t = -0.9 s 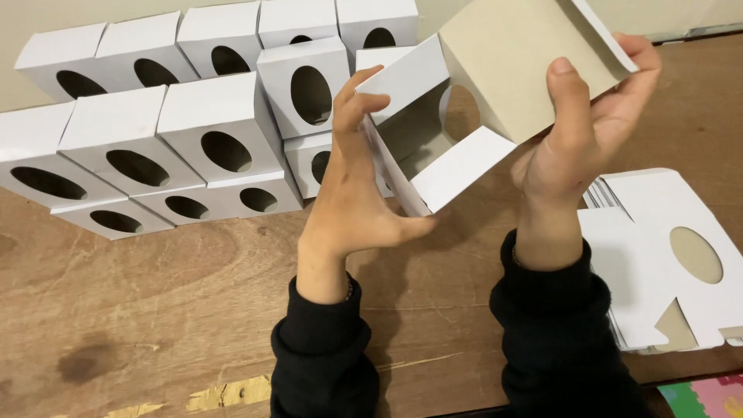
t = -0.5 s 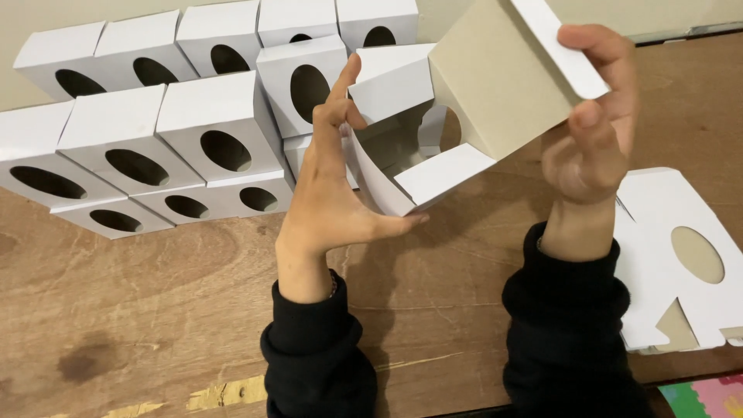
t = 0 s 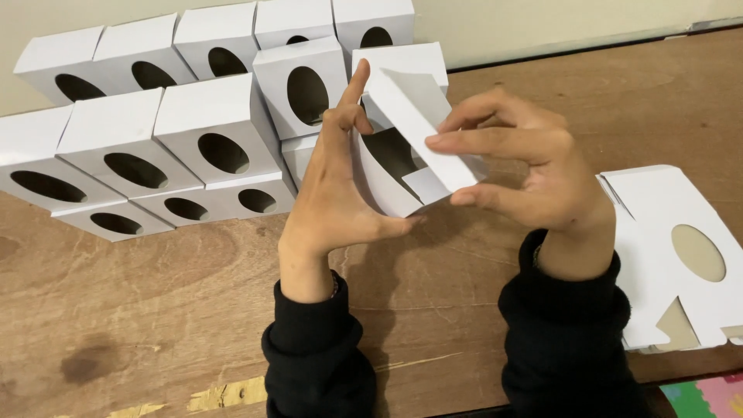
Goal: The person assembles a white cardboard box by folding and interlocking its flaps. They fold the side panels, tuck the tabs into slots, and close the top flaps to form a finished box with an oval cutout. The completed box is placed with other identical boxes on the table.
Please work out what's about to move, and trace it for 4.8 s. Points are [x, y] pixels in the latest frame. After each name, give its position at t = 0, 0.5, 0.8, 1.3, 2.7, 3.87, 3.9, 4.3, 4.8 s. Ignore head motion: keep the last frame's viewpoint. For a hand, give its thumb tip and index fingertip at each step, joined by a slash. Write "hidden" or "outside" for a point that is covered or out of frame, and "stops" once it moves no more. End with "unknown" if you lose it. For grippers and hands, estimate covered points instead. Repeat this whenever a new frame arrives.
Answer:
white cardboard box with oval cutout: [416, 142] [418, 150] [420, 153] [426, 154] [413, 153] [411, 147] [411, 148] [416, 148] [410, 151]
left hand: [422, 219]/[370, 134] [417, 222]/[378, 133] [420, 223]/[383, 126] [430, 220]/[388, 153] [412, 220]/[376, 89] [418, 212]/[372, 93] [417, 212]/[371, 94] [419, 214]/[381, 136] [411, 218]/[369, 101]
right hand: [452, 200]/[438, 143] [442, 211]/[425, 160] [438, 213]/[420, 166] [438, 222]/[420, 169] [429, 205]/[406, 157] [413, 204]/[393, 161] [413, 204]/[393, 162] [414, 213]/[394, 164] [410, 228]/[391, 192]

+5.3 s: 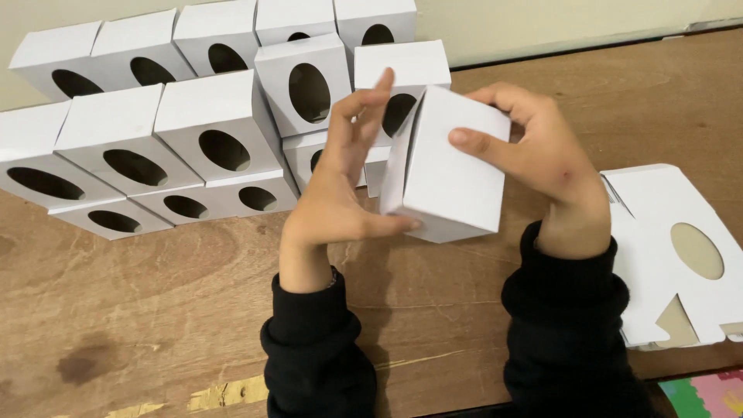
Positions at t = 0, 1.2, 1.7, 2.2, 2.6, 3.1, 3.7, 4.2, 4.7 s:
white cardboard box with oval cutout: [445, 165] [416, 159] [425, 140] [418, 134] [423, 135] [536, 124] [488, 143] [476, 152] [476, 152]
left hand: [420, 219]/[387, 103] [371, 126]/[378, 114] [399, 164]/[380, 116] [369, 138]/[383, 102] [389, 144]/[386, 115] [497, 154]/[476, 122] [461, 162]/[447, 159] [417, 193]/[408, 198] [400, 213]/[396, 205]
right hand: [455, 138]/[456, 115] [448, 102]/[434, 106] [448, 199]/[458, 71] [426, 191]/[448, 76] [435, 194]/[451, 83] [546, 164]/[573, 70] [485, 173]/[512, 112] [493, 139]/[498, 125] [417, 211]/[416, 206]

